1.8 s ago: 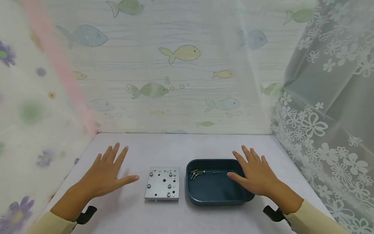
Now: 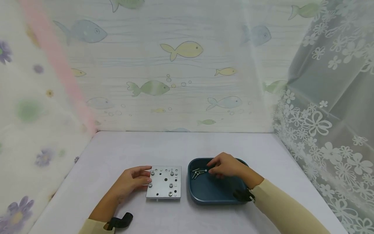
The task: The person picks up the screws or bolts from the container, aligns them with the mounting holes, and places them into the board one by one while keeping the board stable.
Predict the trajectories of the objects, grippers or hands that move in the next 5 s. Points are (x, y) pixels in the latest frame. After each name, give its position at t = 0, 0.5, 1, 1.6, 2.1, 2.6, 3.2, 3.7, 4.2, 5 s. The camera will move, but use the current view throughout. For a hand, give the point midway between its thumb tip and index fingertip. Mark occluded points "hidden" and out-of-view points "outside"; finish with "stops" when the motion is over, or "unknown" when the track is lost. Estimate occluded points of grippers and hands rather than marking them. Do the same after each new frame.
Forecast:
long silver bolt: (202, 171) (202, 172) (203, 173) (202, 170) (199, 162) (192, 171) (181, 185) (177, 188) (176, 190) (176, 191)
right hand: (206, 170) (205, 173) (207, 175) (206, 170) (203, 162) (195, 167) (183, 181) (178, 185) (175, 188) (173, 192)

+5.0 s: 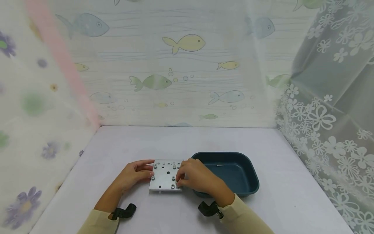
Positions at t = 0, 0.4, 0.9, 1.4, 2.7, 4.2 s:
right hand: (176, 185) (175, 185) (185, 171) (195, 162) (201, 166) (203, 168)

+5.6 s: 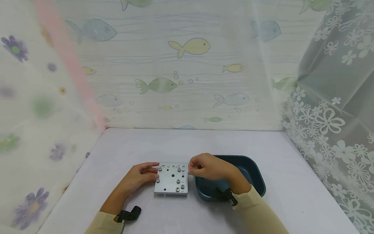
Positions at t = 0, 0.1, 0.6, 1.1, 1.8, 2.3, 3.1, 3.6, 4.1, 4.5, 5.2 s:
short silver screw: (188, 174) (185, 175) (174, 180) (173, 182) (169, 184) (164, 187) stops
right hand: (188, 173) (185, 175) (175, 182) (173, 181) (168, 184) (161, 186) (162, 188) (163, 190) (166, 184) (180, 172) (199, 167)

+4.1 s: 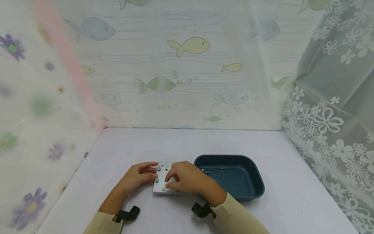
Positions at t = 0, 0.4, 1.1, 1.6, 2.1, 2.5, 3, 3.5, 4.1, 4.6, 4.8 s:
medium silver bolt: hidden hidden (201, 173) (201, 172) (201, 173) (202, 173) (202, 170) (202, 163) (204, 152) (194, 156) (190, 160)
right hand: (165, 184) (179, 172) (198, 166) (200, 169) (202, 172) (204, 172) (204, 169) (204, 162) (202, 156) (194, 160) (191, 161)

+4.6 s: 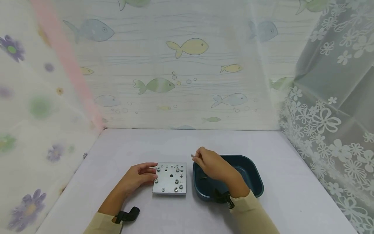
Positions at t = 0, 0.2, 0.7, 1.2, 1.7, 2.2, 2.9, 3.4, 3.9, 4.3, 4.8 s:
medium silver bolt: (193, 156) (189, 160) (183, 171) (180, 174) (172, 174) stops
right hand: (193, 160) (190, 161) (182, 169) (178, 172) (171, 173) (170, 175) (170, 169) (186, 163) (201, 163) (212, 165) (219, 169)

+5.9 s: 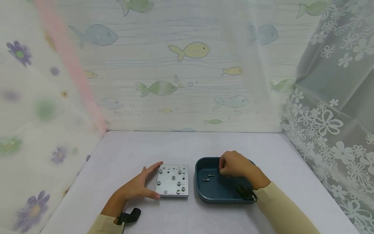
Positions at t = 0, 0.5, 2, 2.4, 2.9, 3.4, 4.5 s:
thin silver screw: (220, 172) (214, 170) (184, 177) stops
right hand: (220, 171) (213, 165) (183, 174) (182, 174) (183, 178) (183, 179) (195, 172)

